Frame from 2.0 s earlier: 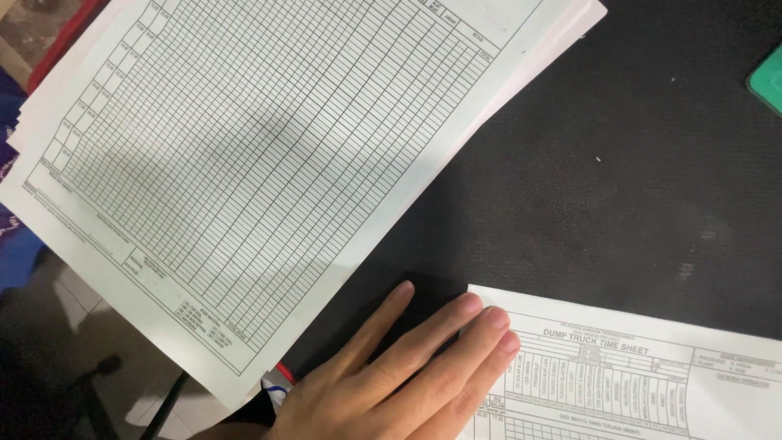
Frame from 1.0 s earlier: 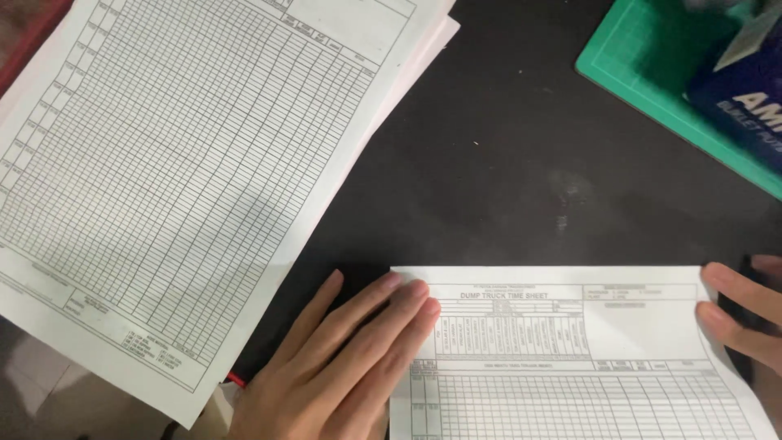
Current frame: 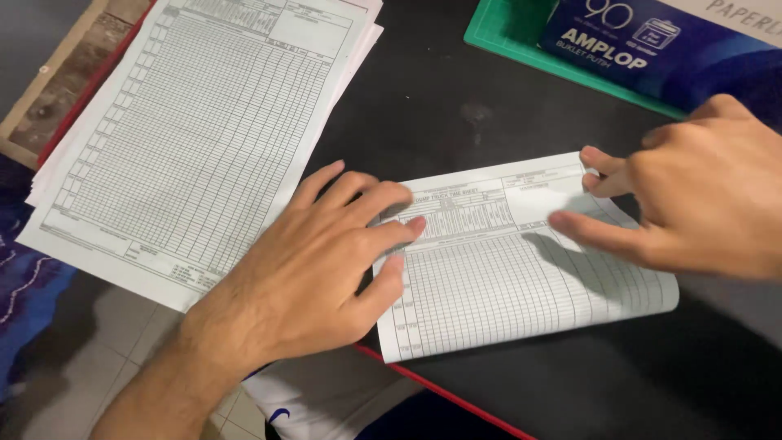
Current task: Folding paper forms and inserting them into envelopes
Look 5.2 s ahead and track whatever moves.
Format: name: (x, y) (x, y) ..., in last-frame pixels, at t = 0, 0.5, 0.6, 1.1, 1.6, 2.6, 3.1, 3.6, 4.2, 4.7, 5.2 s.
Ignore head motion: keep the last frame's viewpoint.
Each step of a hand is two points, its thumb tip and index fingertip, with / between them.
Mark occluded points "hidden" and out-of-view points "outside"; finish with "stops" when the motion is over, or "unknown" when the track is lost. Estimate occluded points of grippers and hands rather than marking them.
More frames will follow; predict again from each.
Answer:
white printed time sheet form: (513, 259) (503, 281) (502, 289) (493, 282) (490, 278) (494, 273) (495, 284) (491, 297) (470, 316) (494, 296) (492, 283)
left hand: (398, 267)/(416, 236) (477, 257)/(445, 233) (481, 271)/(442, 240) (484, 341)/(442, 247) (484, 358)/(446, 240) (401, 391)/(462, 235) (385, 385)/(453, 301) (404, 418)/(381, 423) (389, 424)/(375, 421) (405, 426)/(392, 415) (407, 418)/(390, 414)
right hand: (559, 224)/(597, 175) (476, 280)/(616, 242) (475, 296)/(614, 251) (477, 347)/(593, 256) (480, 368)/(576, 249) (629, 363)/(637, 235) (522, 369)/(626, 275) (505, 337)/(646, 272) (482, 385)/(461, 328) (519, 430)/(518, 370) (642, 396)/(647, 355)

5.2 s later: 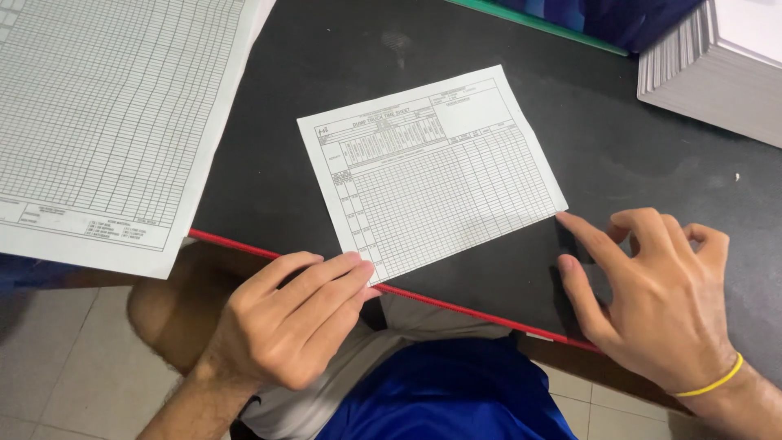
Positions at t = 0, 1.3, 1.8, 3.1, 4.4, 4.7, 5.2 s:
white printed time sheet form: (431, 174) (435, 173) (437, 176) (436, 173) (436, 163) (436, 153) (432, 154)
left hand: (374, 288)/(358, 299) (365, 191)/(335, 112) (344, 184)/(380, 116) (438, 265)/(406, 230) (543, 219)/(548, 201) (529, 219)/(525, 212) (528, 228)/(522, 220)
right hand: (568, 256)/(566, 221) (521, 136)/(506, 84) (532, 132)/(556, 42) (557, 165)/(542, 158) (541, 191)/(534, 178) (536, 193)/(530, 170) (538, 202)/(530, 178)

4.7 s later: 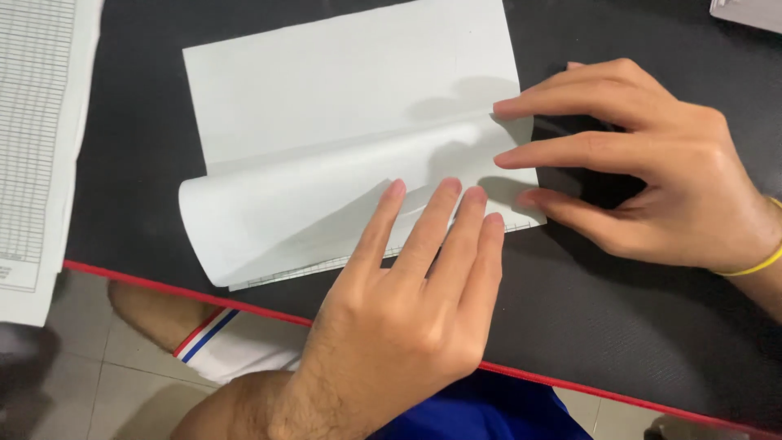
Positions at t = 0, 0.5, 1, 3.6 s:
white printed time sheet form: (360, 144) (360, 143) (366, 157) (376, 156)
left hand: (487, 250)/(489, 229) (490, 256)/(491, 235) (488, 272)/(487, 243) (363, 316)/(360, 238)
right hand: (515, 193)/(505, 160) (518, 205)/(508, 169) (510, 218)/(501, 185) (543, 240)/(529, 241)

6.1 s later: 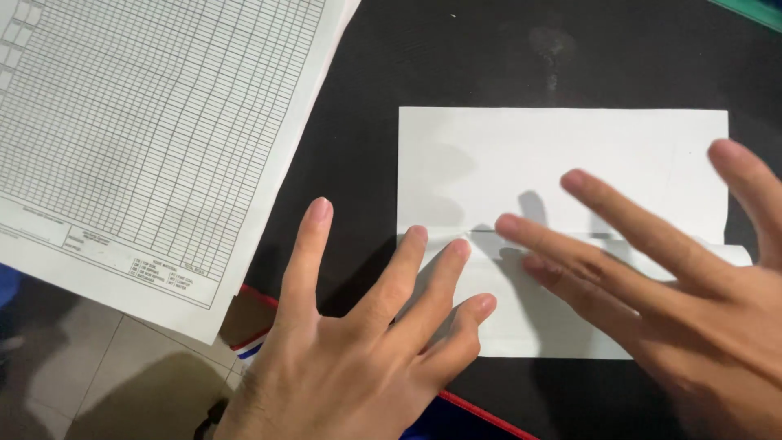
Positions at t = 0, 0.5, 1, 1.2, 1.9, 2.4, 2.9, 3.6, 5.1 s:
white printed time sheet form: (565, 230) (556, 233) (555, 233) (551, 233) (550, 238) (542, 235) (535, 235) (534, 234) (629, 202)
left hand: (467, 318)/(471, 293) (446, 275)/(422, 285) (386, 261)/(454, 227) (396, 261)/(456, 226) (419, 321)/(471, 228) (411, 331)/(453, 227) (383, 350)/(447, 233) (391, 357)/(385, 234) (448, 261)/(422, 275)
right hand: (600, 299)/(513, 245) (580, 290)/(507, 248) (646, 309)/(586, 249) (672, 318)/(632, 247) (657, 305)/(549, 237) (672, 325)/(504, 228) (670, 363)/(649, 248) (668, 359)/(693, 250) (773, 151)/outside

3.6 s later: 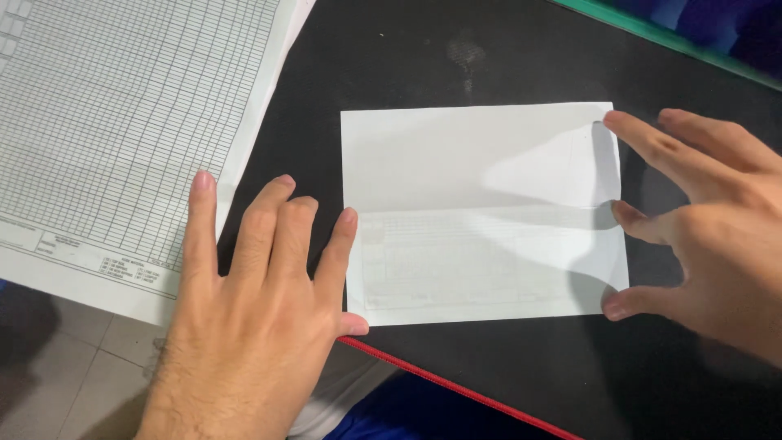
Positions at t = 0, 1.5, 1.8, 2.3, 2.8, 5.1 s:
white printed time sheet form: (483, 211) (539, 166) (542, 300) (516, 260) (508, 255) (515, 267)
left hand: (362, 329)/(347, 213) (384, 210)/(358, 214) (407, 402)/(382, 430) (559, 373)/(591, 316) (524, 283)/(546, 272) (536, 289)/(541, 246)
right hand: (612, 317)/(621, 219) (663, 125)/(672, 102) (718, 360)/(692, 325) (649, 255)/(655, 264) (619, 315)/(631, 277) (629, 326)/(616, 253)

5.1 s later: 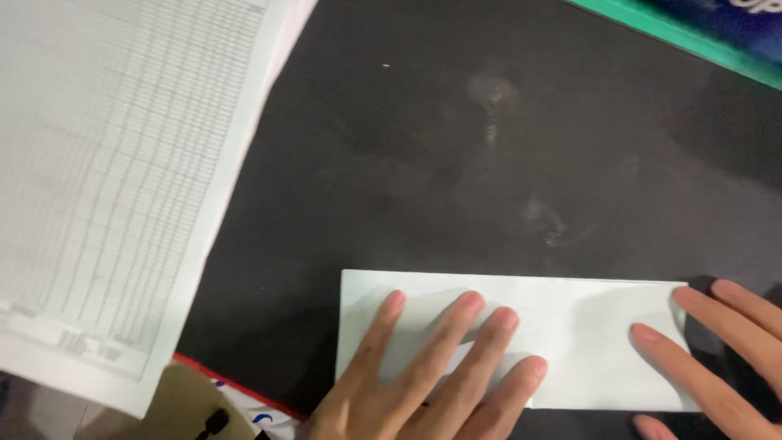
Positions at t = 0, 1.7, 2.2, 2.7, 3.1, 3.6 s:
white printed time sheet form: (516, 342) (508, 326) (499, 325) (515, 335) (515, 344) (511, 341)
left hand: (536, 395)/(544, 361) (517, 374)/(512, 345) (507, 379)/(507, 341) (525, 383)/(524, 343) (518, 356)/(521, 340) (494, 375)/(518, 341)

